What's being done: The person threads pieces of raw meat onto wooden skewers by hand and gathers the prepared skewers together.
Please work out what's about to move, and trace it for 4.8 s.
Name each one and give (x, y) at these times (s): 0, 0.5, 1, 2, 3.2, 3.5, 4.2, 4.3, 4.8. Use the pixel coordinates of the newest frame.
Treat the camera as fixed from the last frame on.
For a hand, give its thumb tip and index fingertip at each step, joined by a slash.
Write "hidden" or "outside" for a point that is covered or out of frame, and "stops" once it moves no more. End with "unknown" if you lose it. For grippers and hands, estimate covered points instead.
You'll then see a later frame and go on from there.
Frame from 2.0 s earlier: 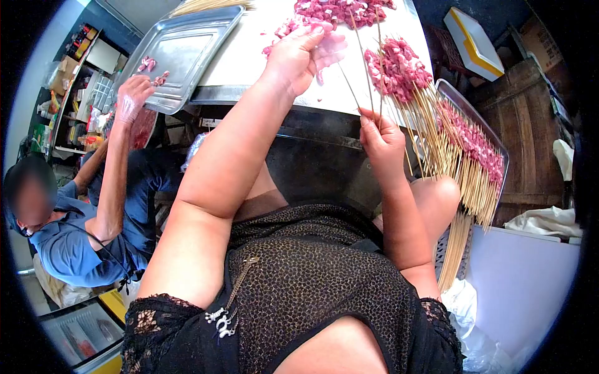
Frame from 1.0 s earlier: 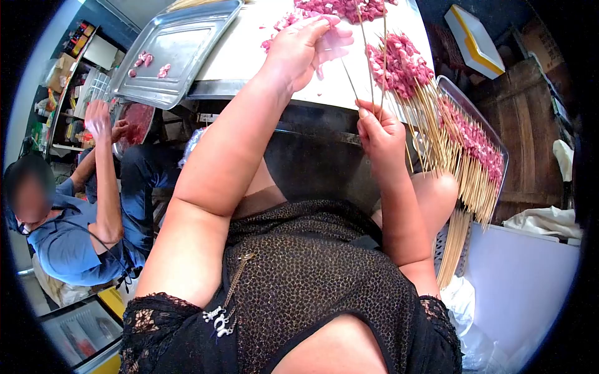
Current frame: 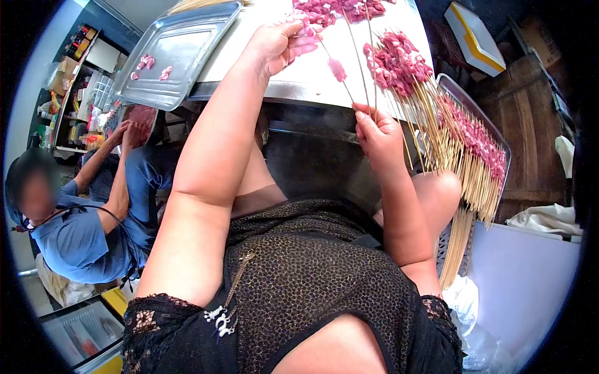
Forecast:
raw meat piece: (307, 28) (305, 25) (306, 28) (311, 23) (318, 22) (311, 18) (319, 28) (318, 28) hidden
left hand: (300, 22)/(311, 25) (300, 21)/(302, 20) (306, 23)/(309, 22) (310, 20)/(323, 22) (315, 20)/(329, 25) (299, 16)/(320, 18) (308, 22)/(325, 26) (310, 24)/(326, 28) (314, 20)/(330, 24)

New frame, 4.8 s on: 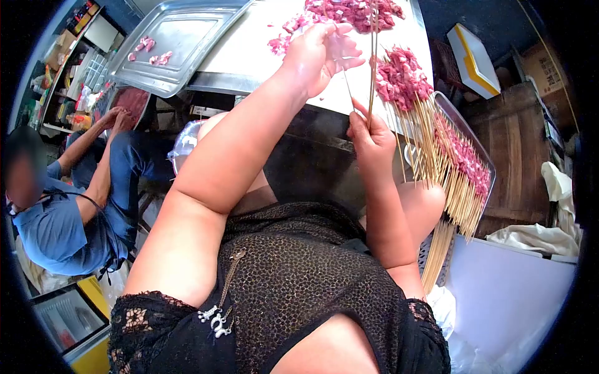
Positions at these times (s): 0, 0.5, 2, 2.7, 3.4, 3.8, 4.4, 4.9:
wooden skewer: (345, 77) (357, 76) hidden (339, 75) (332, 79) (335, 77) (338, 77) (349, 76)
wooden skewer: (372, 67) (389, 83) hidden (374, 76) (363, 76) (369, 75) (371, 73) (387, 77)
wooden skewer: (375, 67) (393, 83) hidden (376, 77) (365, 76) (371, 75) (373, 74) (389, 77)
raw meat piece: (348, 76) (357, 74) hidden (339, 76) (332, 79) (336, 78) (338, 78) (348, 74)
raw meat piece: hidden hidden (302, 56) (293, 14) (308, 17) (310, 16) (315, 21) (337, 31)
left hand: (334, 27)/(349, 33) (356, 25)/(370, 46) (299, 56)/(298, 53) (285, 12)/(298, 16) (302, 12)/(317, 17) (302, 12)/(319, 15) (312, 20)/(324, 21) (336, 32)/(345, 32)

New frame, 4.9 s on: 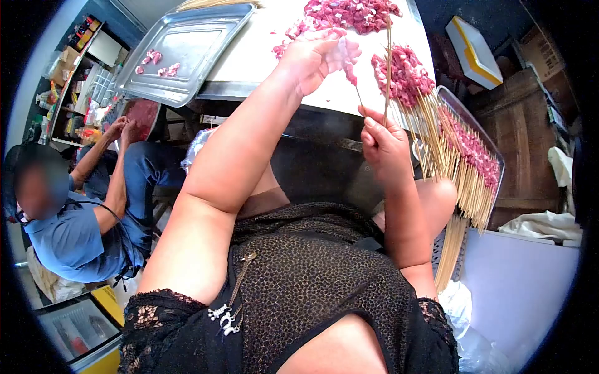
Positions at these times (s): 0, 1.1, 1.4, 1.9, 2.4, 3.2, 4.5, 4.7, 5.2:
wooden skewer: (352, 77) (380, 68) hidden hidden hidden hidden hidden hidden hidden
wooden skewer: (387, 75) (411, 49) (403, 81) (349, 76) stops
wooden skewer: (389, 75) (413, 49) (407, 81) (361, 61) stops
raw meat piece: hidden hidden hidden (312, 39) (318, 33) (324, 31) (320, 27) (323, 27) (330, 27)
left hand: (336, 35)/(344, 34) (277, 1)/(304, 7) (272, 18)/(277, 17) (308, 42)/(306, 46) (308, 23)/(316, 27) (323, 28)/(334, 29) (317, 21)/(329, 24) (317, 21)/(331, 24) (325, 24)/(339, 25)
right hand: (368, 120)/(360, 109) (393, 116)/(390, 100) (415, 118)/(416, 106) (362, 104)/(357, 110) (367, 116)/(363, 108) (368, 116)/(365, 107) (369, 117)/(365, 111) (369, 117)/(364, 110) (364, 115)/(356, 109)

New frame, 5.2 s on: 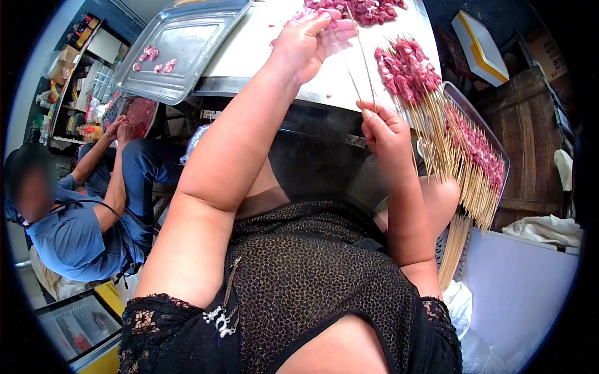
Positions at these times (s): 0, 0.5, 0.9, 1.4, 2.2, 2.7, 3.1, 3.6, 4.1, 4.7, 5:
wooden skewer: (348, 69) (354, 69) (358, 68) (340, 68) (341, 68) (336, 70) (360, 60) (352, 66) (338, 70) stops
wooden skewer: (365, 60) (373, 61) (380, 62) (362, 60) (359, 58) (357, 62) (382, 48) (370, 52) (357, 60) stops
raw meat piece: (329, 19) (337, 29) (344, 37) (329, 50) (328, 48) (346, 55) (360, 61) (351, 66) (337, 70) stops
raw meat piece: hidden hidden (324, 19) (311, 15) (313, 16) (319, 25) (357, 49) (347, 54) (331, 58) stops
left hand: (324, 16)/(339, 16) (348, 32)/(360, 46) (320, 20)/(327, 20) (306, 12)/(312, 4) (306, 14)/(322, 15) (317, 26)/(329, 28) (337, 32)/(338, 34) (288, 27)/(277, 29) (283, 18)/(288, 14) (300, 12)/(308, 14) (298, 10)/(310, 10)

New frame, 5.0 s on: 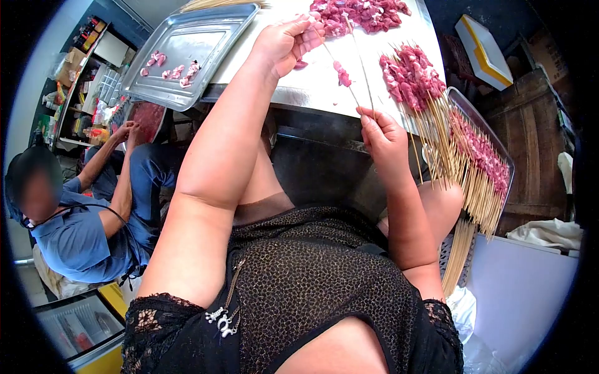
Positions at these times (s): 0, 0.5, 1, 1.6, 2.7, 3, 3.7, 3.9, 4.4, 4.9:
wooden skewer: (345, 79) (349, 78) (352, 78) (350, 80) (361, 72) (357, 74) (339, 82) (342, 80) stops
wooden skewer: (363, 67) (367, 68) (369, 65) (365, 66) (382, 59) (377, 61) (356, 71) (360, 69) stops
raw meat piece: (344, 79) (349, 78) (351, 77) (349, 80) (361, 71) (356, 72) (339, 84) (342, 82) stops
raw meat piece: (338, 66) (342, 66) (346, 65) (343, 68) (357, 58) (351, 60) (332, 73) (336, 71) stops
raw meat piece: hidden hidden hidden hidden (303, 64) (310, 60) (307, 26) (311, 26) (322, 30) (315, 27)
left hand: (304, 19)/(315, 18) (314, 17)/(326, 17) (311, 17)/(323, 19) (314, 22)/(329, 28) (300, 65)/(297, 61) (302, 60)/(298, 64) (300, 24)/(314, 28) (303, 23)/(319, 25) (315, 29)/(328, 30) (307, 23)/(320, 23)
right hand: (365, 120)/(357, 111) (368, 119)/(361, 112) (372, 119)/(365, 111) (374, 119)/(369, 111) (377, 113)/(369, 105) (372, 115)/(364, 107) (361, 121)/(355, 114) stops

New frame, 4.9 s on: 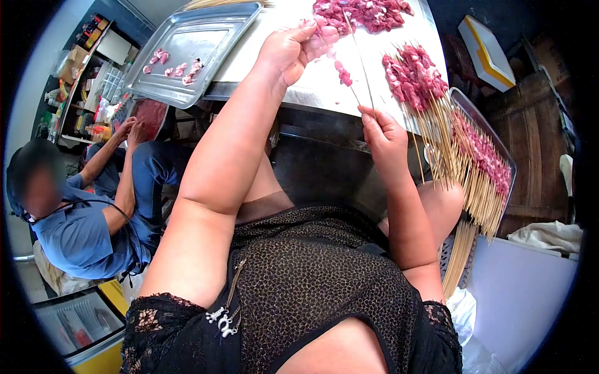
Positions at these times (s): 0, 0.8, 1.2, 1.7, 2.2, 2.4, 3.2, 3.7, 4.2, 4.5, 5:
wooden skewer: (345, 77) (356, 74) (362, 66) (359, 70) (335, 80) (337, 79) (340, 79) (344, 77) (345, 79) (347, 77) (351, 74)
wooden skewer: (362, 65) (374, 62) (383, 58) (381, 61) (358, 71) (359, 71) (361, 68) (364, 66) (362, 67) (364, 64) (372, 63)
raw meat piece: (345, 78) (354, 67) (362, 67) (360, 71) (337, 82) (339, 82) (342, 82) (345, 79) (346, 80) (348, 79) (350, 71)
raw meat piece: (339, 66) (352, 60) (359, 57) (357, 62) (332, 74) (334, 73) (337, 74) (340, 71) (340, 72) (342, 70) hidden
raw meat piece: (318, 26) (352, 43) (355, 46) (353, 51) (327, 64) (328, 64) (332, 64) (334, 61) (335, 63) (339, 61) hidden
raw meat piece: hidden hidden hidden (300, 51) (301, 29) (305, 27) (314, 29) (313, 29) (318, 29) (325, 26) (338, 34)
left hand: (310, 21)/(323, 22) (349, 40)/(359, 41) (295, 22)/(292, 25) (301, 67)/(298, 64) (298, 31)/(304, 29) (300, 25)/(310, 28) (308, 27)/(318, 30) (312, 30)/(323, 32) (309, 27)/(322, 28) (317, 27)/(330, 25) (331, 33)/(344, 35)
right hand: (365, 117)/(359, 110) (366, 109)/(357, 103) (374, 108)/(367, 101) (375, 113)/(365, 106) (361, 121)/(352, 115) (361, 121)/(352, 115) (362, 120)/(355, 113) (367, 119)/(360, 112) stops

